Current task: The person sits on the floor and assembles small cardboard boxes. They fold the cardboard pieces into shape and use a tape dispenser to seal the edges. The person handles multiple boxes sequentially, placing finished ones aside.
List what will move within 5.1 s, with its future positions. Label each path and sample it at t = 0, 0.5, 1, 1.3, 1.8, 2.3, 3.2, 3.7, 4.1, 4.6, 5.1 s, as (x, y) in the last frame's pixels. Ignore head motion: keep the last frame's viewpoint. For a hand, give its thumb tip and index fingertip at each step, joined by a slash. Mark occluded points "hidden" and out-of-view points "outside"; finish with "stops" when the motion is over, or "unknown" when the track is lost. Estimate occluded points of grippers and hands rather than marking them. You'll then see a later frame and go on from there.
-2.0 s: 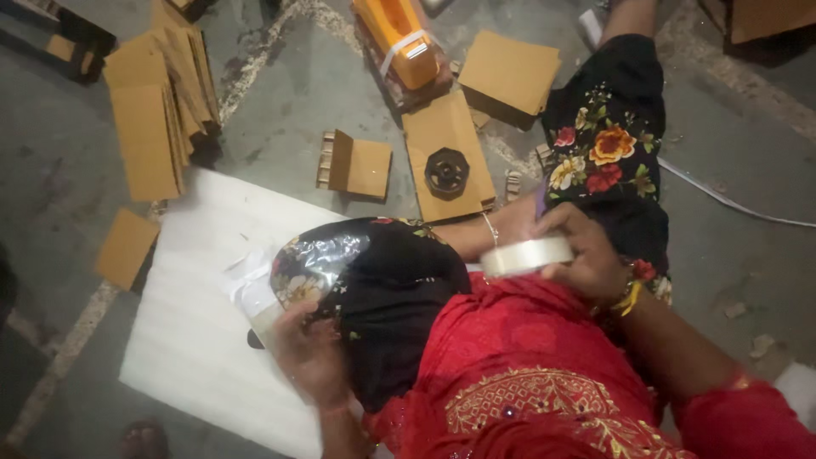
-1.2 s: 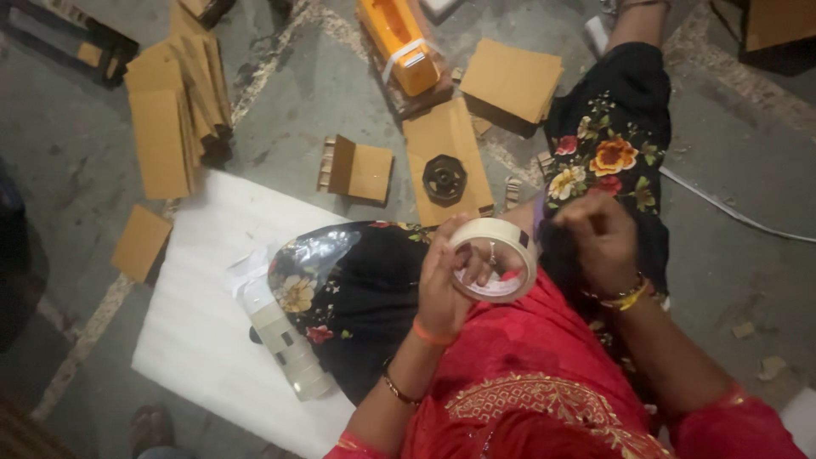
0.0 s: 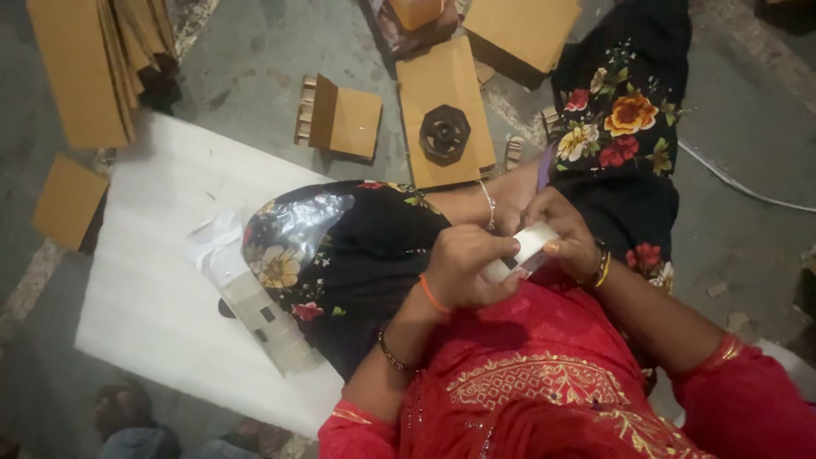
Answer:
clear tape roll: (520, 252) (527, 253) (530, 251) (552, 268) (505, 227) (542, 218) (521, 228) (516, 229) (515, 230) (515, 226) (515, 214)
left hand: (520, 271)/(514, 249) (533, 292)/(509, 256) (534, 300)/(511, 247) (525, 279)/(527, 254) (498, 231)/(487, 217) (528, 258)/(509, 227) (514, 247)/(503, 222) (508, 244)/(495, 228) (508, 244)/(492, 232) (505, 244)/(483, 226) (504, 230)/(484, 213)
right hand: (550, 246)/(529, 241) (558, 242)/(543, 220) (565, 235)/(550, 213) (522, 229)/(502, 242) (530, 219)/(515, 199) (571, 217)/(551, 195) (544, 214)/(522, 200) (540, 215)/(516, 204) (536, 217)/(515, 208) (537, 214)/(520, 201) (518, 218)/(519, 201)

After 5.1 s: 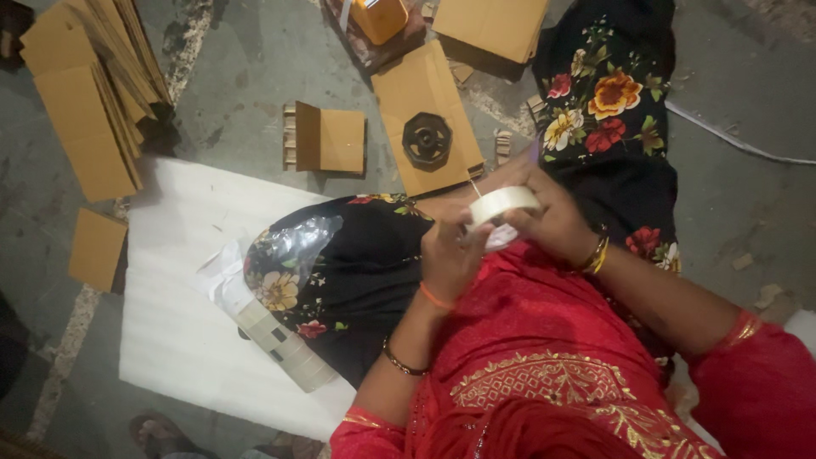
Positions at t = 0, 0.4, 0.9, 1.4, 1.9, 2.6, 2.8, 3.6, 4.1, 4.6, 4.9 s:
clear tape roll: (502, 212) (497, 217) (495, 220) (490, 223) (493, 234) (512, 236) (510, 238) (502, 242) (502, 241) (505, 236) (502, 233)
left hand: (492, 229)/(468, 215) (487, 231)/(464, 224) (487, 236)/(460, 230) (488, 239)/(460, 236) (489, 255)/(464, 250) (495, 269)/(471, 239) (506, 278)/(477, 236) (487, 264)/(467, 244) (490, 266)/(466, 243) (498, 266)/(471, 236) (495, 253)/(470, 227)
right hand: (505, 215)/(508, 196) (505, 221)/(503, 199) (505, 224)/(501, 201) (503, 228)/(495, 204) (514, 235)/(500, 211) (538, 224)/(517, 207) (530, 227)/(516, 209) (524, 235)/(511, 216) (524, 240)/(515, 215) (531, 224)/(514, 208) (526, 215)/(510, 203)

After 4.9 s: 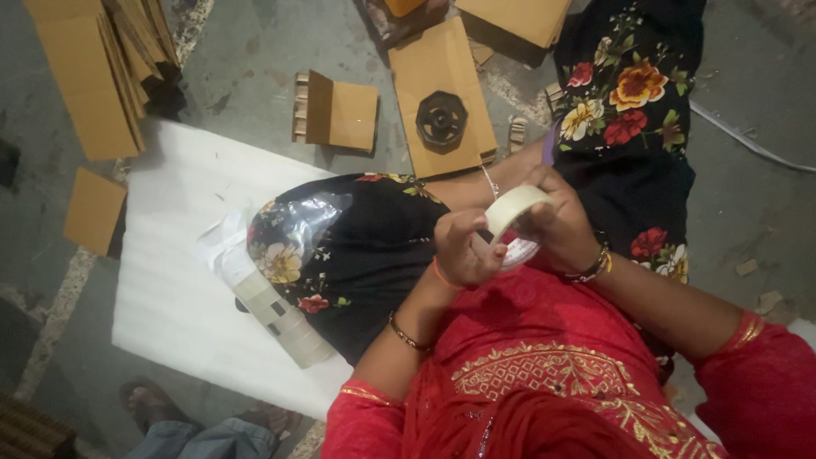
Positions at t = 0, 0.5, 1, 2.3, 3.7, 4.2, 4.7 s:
clear tape roll: (515, 223) (511, 231) (510, 213) (501, 200) (515, 210) (557, 153) (551, 169)
black tape dispenser spool: (440, 121) (440, 121) (440, 121) (440, 121) (448, 113) (521, 175) (542, 172)
left hand: (506, 243)/(484, 214) (499, 253)/(480, 228) (488, 221)/(473, 211) (446, 174)/(446, 174) (459, 122)/(442, 88) (542, 208)/(510, 137) (563, 212)/(523, 141)
right hand: (543, 206)/(525, 193) (538, 223)/(520, 204) (557, 204)/(524, 187) (510, 249)/(508, 215) (533, 154)/(509, 172) (601, 106)/(568, 110) (591, 129)/(556, 131)

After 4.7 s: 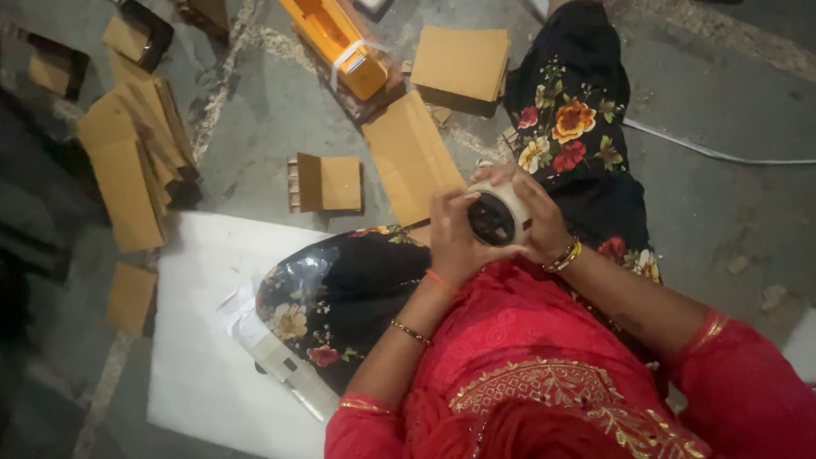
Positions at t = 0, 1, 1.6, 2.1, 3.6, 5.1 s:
clear tape roll: (500, 214) (519, 349) (501, 209) (410, 141) (290, 7) (288, 9)
black tape dispenser spool: (491, 218) hidden (502, 209) (412, 143) (292, 14) hidden
folded cardboard corner box: (324, 182) (324, 182) (324, 182) (324, 182) (324, 182) (403, 161)
left hand: (521, 250)/(472, 195) (501, 339)/(508, 298) (477, 211)/(485, 188) (389, 152)/(389, 129) (243, 169)/(243, 166) (397, 180)/(377, 135)
right hand: (521, 177)/(496, 183) (555, 438)/(559, 371) (579, 161)/(515, 149) (440, 161)/(436, 134) (326, 40)/outside (418, 163)/(398, 136)

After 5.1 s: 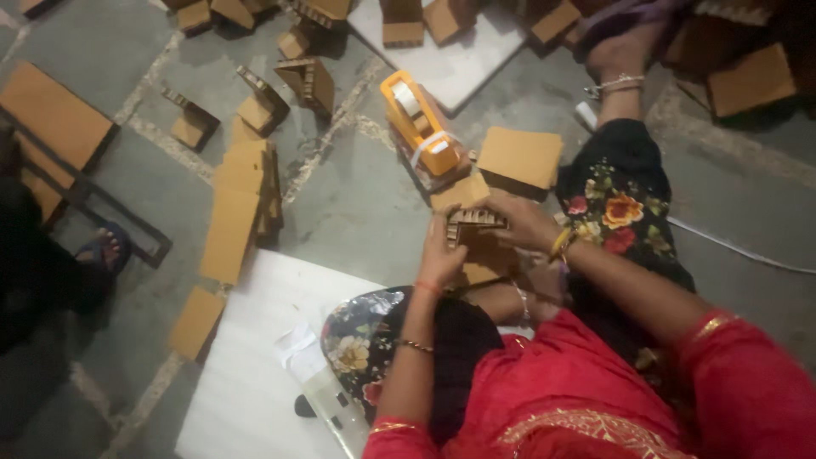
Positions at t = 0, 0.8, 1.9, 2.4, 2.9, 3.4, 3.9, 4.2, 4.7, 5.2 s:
folded cardboard corner box: (473, 229) (471, 211) (468, 202) (470, 203) (470, 201) (469, 201) (471, 201) (471, 201) (464, 190) (468, 192)
left hand: (465, 245)/(454, 204) (459, 222)/(455, 200) (459, 213)/(455, 193) (462, 214)/(456, 195) (462, 213)/(457, 192) (460, 213)/(455, 192) (462, 213)/(457, 192) (461, 212)/(457, 192) (458, 207)/(455, 186) (460, 209)/(457, 184)
right hand: (488, 232)/(474, 207) (415, 87)/(414, 79) (425, 82)/(427, 83) (428, 93)/(427, 87) (435, 105)/(422, 85) (434, 94)/(436, 92) (427, 104)/(429, 95) (431, 96)/(434, 100) (448, 141)/(452, 141) (497, 220)/(492, 216)

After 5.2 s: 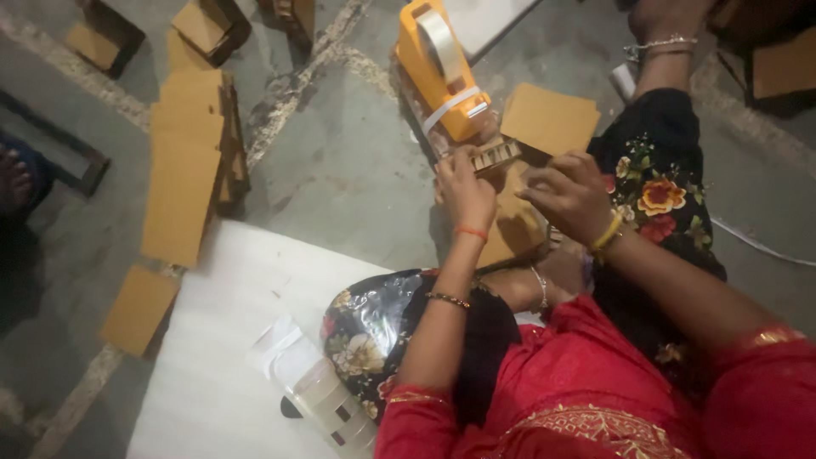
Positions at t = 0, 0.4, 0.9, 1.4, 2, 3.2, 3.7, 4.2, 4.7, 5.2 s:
folded cardboard corner box: (487, 161) (488, 161) (487, 162) (572, 211) outside hidden hidden hidden hidden hidden
creased cardboard strip: (502, 212) (502, 212) (502, 212) (502, 212) (499, 208) (494, 198) (496, 200) (506, 188) (497, 184) (494, 176)
left hand: (475, 179)/(475, 150) (474, 182)/(473, 153) (475, 183)/(476, 156) (545, 234)/(552, 210) (488, 197)/(455, 170) (449, 177)/(443, 152) (453, 174)/(444, 153) (475, 182)/(465, 176) (489, 210)/(487, 190) (489, 203)/(486, 183)
right hand: (529, 200)/(526, 195) (519, 182)/(517, 170) (479, 130)/(479, 131) (594, 195)/(573, 184) outside (535, 221)/(531, 198) (534, 224)/(530, 211) (526, 210)/(526, 191) (541, 164)/(553, 122) (552, 150)/(574, 119)

